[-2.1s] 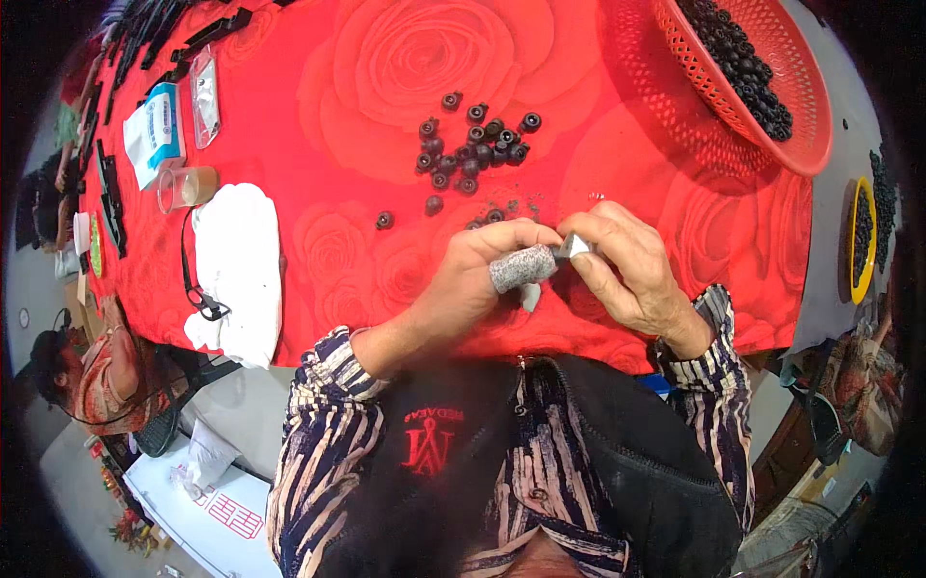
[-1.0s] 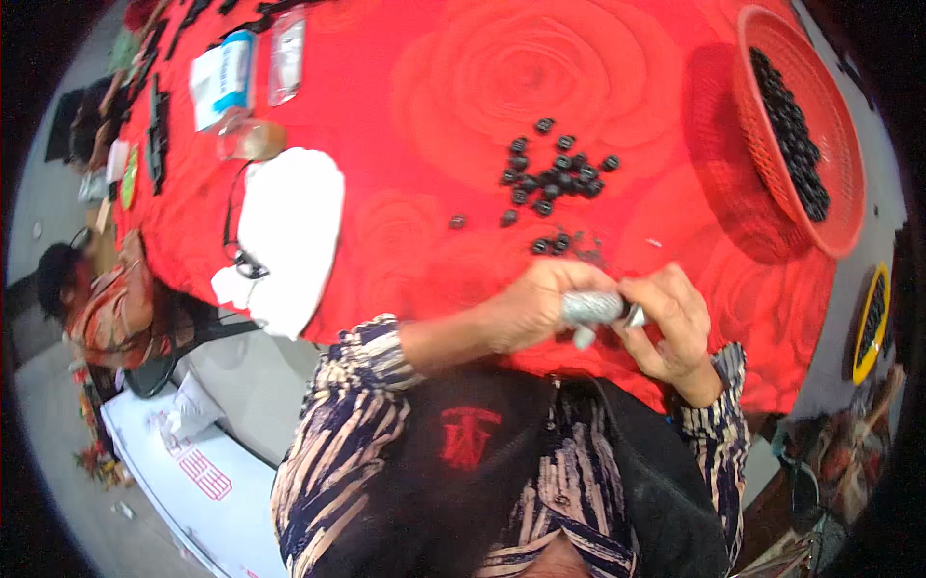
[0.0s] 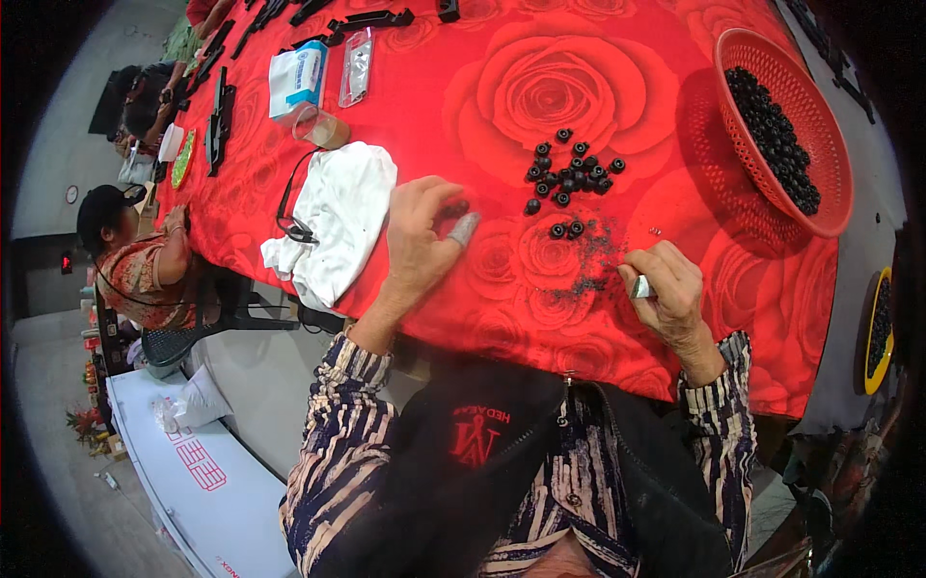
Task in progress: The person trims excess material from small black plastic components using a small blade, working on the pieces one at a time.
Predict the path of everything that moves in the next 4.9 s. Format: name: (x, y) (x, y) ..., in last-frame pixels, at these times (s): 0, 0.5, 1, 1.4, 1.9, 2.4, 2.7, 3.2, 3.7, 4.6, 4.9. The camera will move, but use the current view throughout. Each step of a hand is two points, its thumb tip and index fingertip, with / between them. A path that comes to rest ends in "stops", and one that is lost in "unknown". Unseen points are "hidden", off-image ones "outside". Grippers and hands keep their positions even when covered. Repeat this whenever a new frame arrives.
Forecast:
small metal blade: (641, 288) (637, 276) (647, 293) (641, 315) (638, 328) (643, 322) (639, 274) (628, 271) stops
small black plastic piece: (563, 251) (513, 231) (467, 215) stops
small black plastic piece: (532, 207) (544, 221) (617, 284) (614, 292) (617, 278) (615, 276) (610, 269) stops
left hand: (465, 213)/(461, 197) (537, 223)/(535, 207) (605, 281)/(613, 286) (606, 289)/(613, 297) (609, 284)/(619, 286) (601, 282)/(615, 283) (599, 279)/(614, 270) stops
right hand: (621, 271)/(632, 262) (619, 269)/(628, 251) (618, 297)/(615, 273) (610, 305)/(613, 276) (612, 300)/(624, 272) (611, 307)/(622, 272) (635, 285)/(633, 256) (628, 283)/(627, 254) stops

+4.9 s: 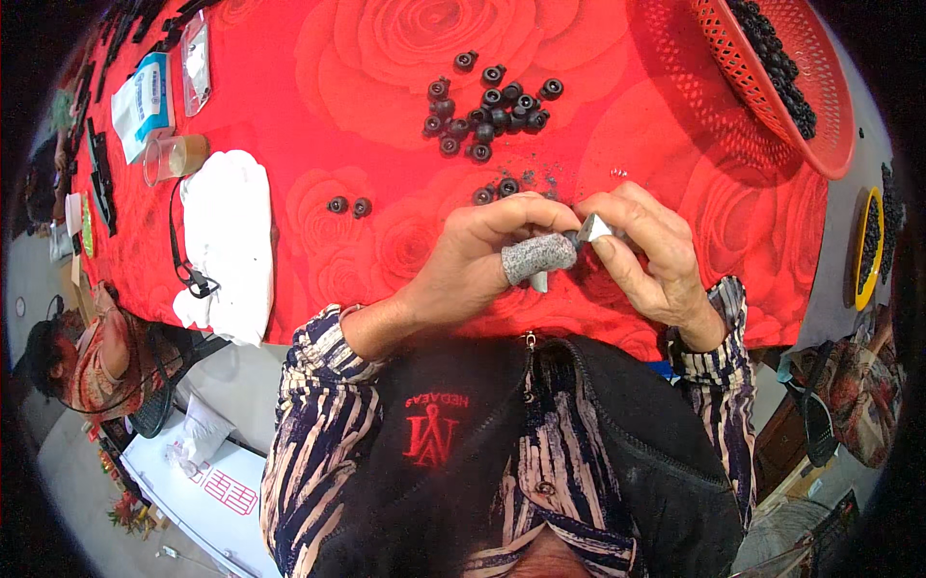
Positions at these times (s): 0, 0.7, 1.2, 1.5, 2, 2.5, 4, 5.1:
small metal blade: (593, 228) (583, 243) (597, 258) (590, 276) (594, 222) (590, 223) (582, 250) (619, 284)
left hand: (561, 251)/(575, 229) (548, 233)/(566, 223) (562, 247)/(576, 242) (562, 245)/(585, 241) (560, 242)/(576, 226) (558, 242)/(575, 228) (554, 239)/(571, 233) (548, 263)/(553, 234)
right hand: (595, 242)/(587, 210) (586, 251)/(577, 223) (583, 264)/(582, 222) (582, 270)/(586, 235) (604, 234)/(592, 201) (597, 236)/(588, 203) (593, 254)/(575, 217) (589, 268)/(602, 238)

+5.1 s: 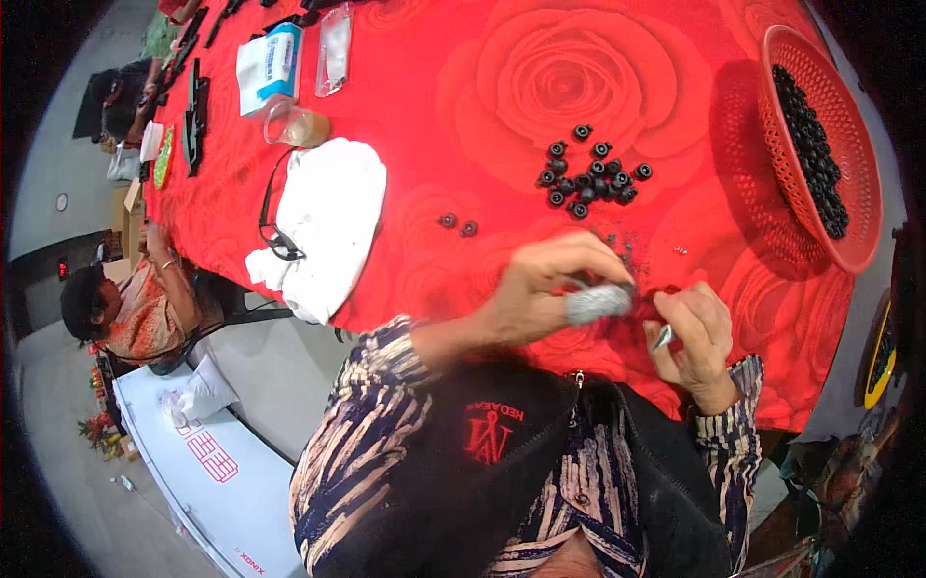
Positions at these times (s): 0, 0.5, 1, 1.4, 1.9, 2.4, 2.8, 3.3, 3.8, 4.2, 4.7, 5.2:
small metal blade: (663, 337) (655, 293) (660, 299) (664, 296) (653, 334) (663, 326) (664, 347) (658, 349) (674, 289) (657, 285) (655, 287) (661, 292)
small black plastic piece: (628, 292) (546, 244) (468, 206) stops
small black plastic piece: (570, 242) (570, 242) (593, 252) (652, 281) (639, 329) (643, 318) (640, 336) (647, 303) (642, 291) (643, 290) (642, 291) (640, 275)
left hand: (611, 309)/(620, 286) (487, 212)/(482, 199) (584, 258)/(587, 242) (628, 256)/(641, 249) (628, 318)/(630, 320) (629, 307)/(638, 313) (628, 333)/(634, 341) (631, 307)/(643, 297) (627, 298)/(642, 286) (628, 297)/(642, 287) (627, 296)/(640, 289) (629, 282)/(638, 277)
right hand: (641, 321)/(657, 296) (650, 293)/(656, 268) (648, 296)/(659, 274) (644, 295)/(667, 268) (636, 340)/(640, 314) (631, 335)/(640, 307) (629, 351)/(637, 321) (633, 321)/(654, 296) (670, 303)/(668, 265) (658, 297)/(658, 266) stops

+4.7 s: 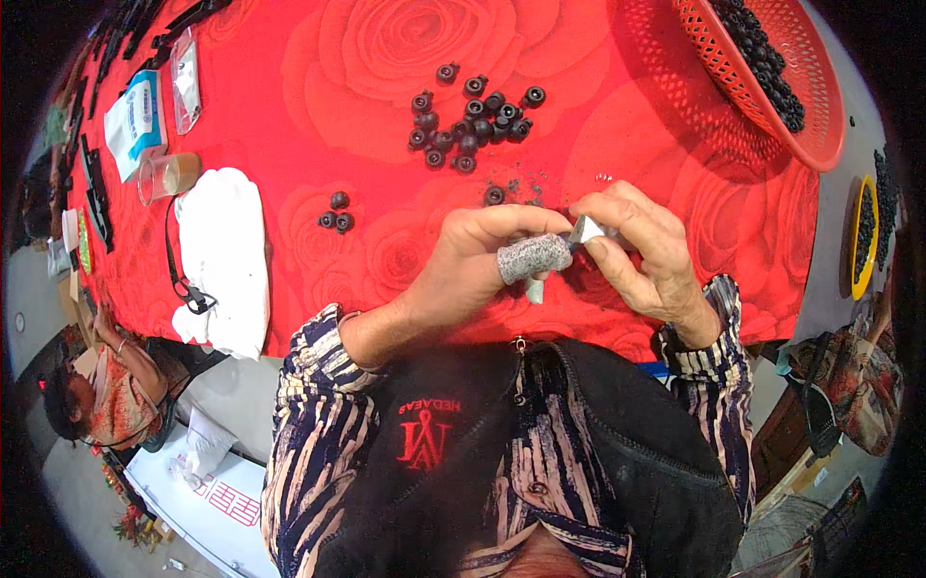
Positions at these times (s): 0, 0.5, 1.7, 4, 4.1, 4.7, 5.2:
small metal blade: (586, 230) (595, 234) (560, 271) (603, 246) (605, 260) (626, 295) (607, 235)
small black plastic piece: (569, 241) (559, 225) (545, 198) (320, 196) stops
small black plastic piece: (493, 195) hidden hidden (560, 224) (564, 235) (571, 270) (554, 250)
left hand: (553, 249)/(570, 234) (550, 233)/(562, 222) (528, 201)/(547, 191) (541, 216)/(562, 215) (549, 231)/(565, 218) (558, 272)/(576, 263) (546, 269)/(558, 239)
right hand: (593, 240)/(581, 211) (594, 244)/(585, 211) (570, 275)/(560, 251) (569, 238)/(570, 211) (575, 241)/(572, 218) (569, 284)/(574, 257) (601, 259)/(588, 219)

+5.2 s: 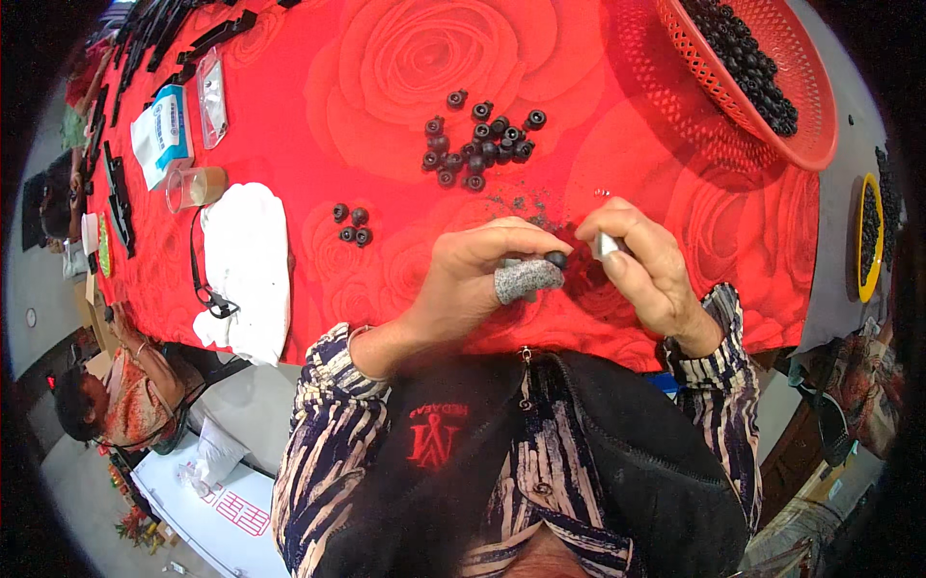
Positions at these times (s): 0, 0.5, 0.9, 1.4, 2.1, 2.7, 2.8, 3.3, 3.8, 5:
small metal blade: (603, 246) (583, 242) (583, 244) (582, 250) (589, 252) (586, 285) (597, 279) (579, 234) (579, 235) (588, 270)
small black plastic piece: (556, 262) (562, 259) (562, 258) (563, 264) (555, 243) (566, 256) (560, 243) (561, 247) (561, 246) hidden
left hand: (548, 279)/(559, 251) (552, 274)/(565, 255) (552, 272)/(567, 253) (551, 271)/(570, 259) (545, 252)/(564, 244) (547, 256)/(571, 249) (548, 251)/(566, 240) (551, 253)/(569, 241) (549, 251)/(567, 239) (418, 218)/(415, 197)
right hand: (598, 269)/(586, 231) (584, 258)/(579, 226) (585, 260)/(578, 230) (583, 264)/(576, 237) (587, 262)/(577, 221) (576, 276)/(575, 250) (584, 275)/(579, 251) (589, 248)/(581, 216) (586, 249)/(581, 219) (578, 262)/(585, 248)

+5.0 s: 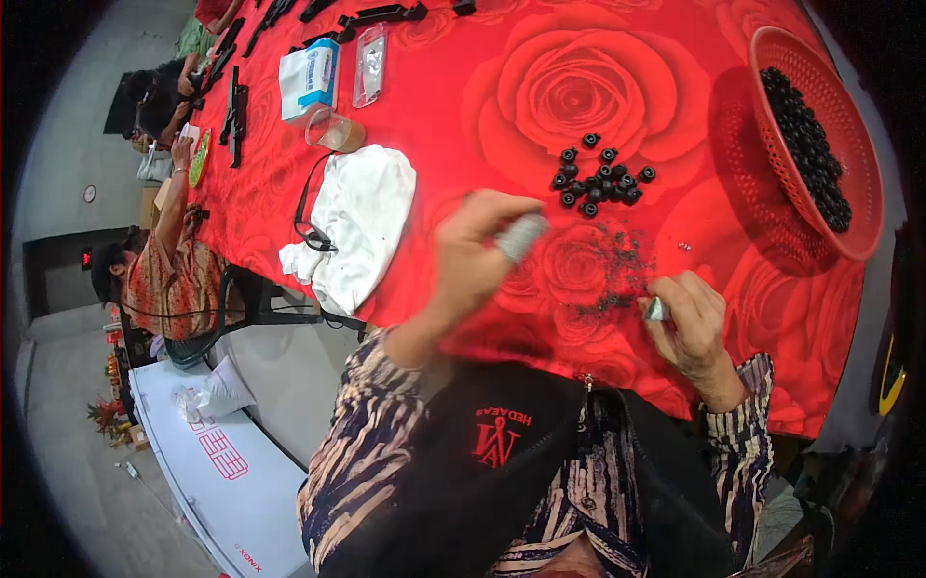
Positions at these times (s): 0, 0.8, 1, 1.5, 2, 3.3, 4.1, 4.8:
small metal blade: (655, 309) (647, 301) (646, 301) (664, 299) (667, 302) (659, 283) stops
small black plastic piece: (569, 199) (568, 193) (569, 192) (640, 282) (649, 294) (634, 286) stops
left hand: (533, 227)/(535, 209) (560, 203)/(566, 184) (560, 205)/(560, 182) (626, 275)/(638, 279) (631, 287)/(644, 299) (620, 296)/(635, 286) (626, 294)/(642, 290) (627, 292)/(642, 287)
right hand: (648, 303)/(658, 289) (647, 303)/(651, 282) (644, 303)/(650, 281) (644, 298)/(651, 269) (649, 307)/(647, 282) (654, 300)/(656, 261) stops

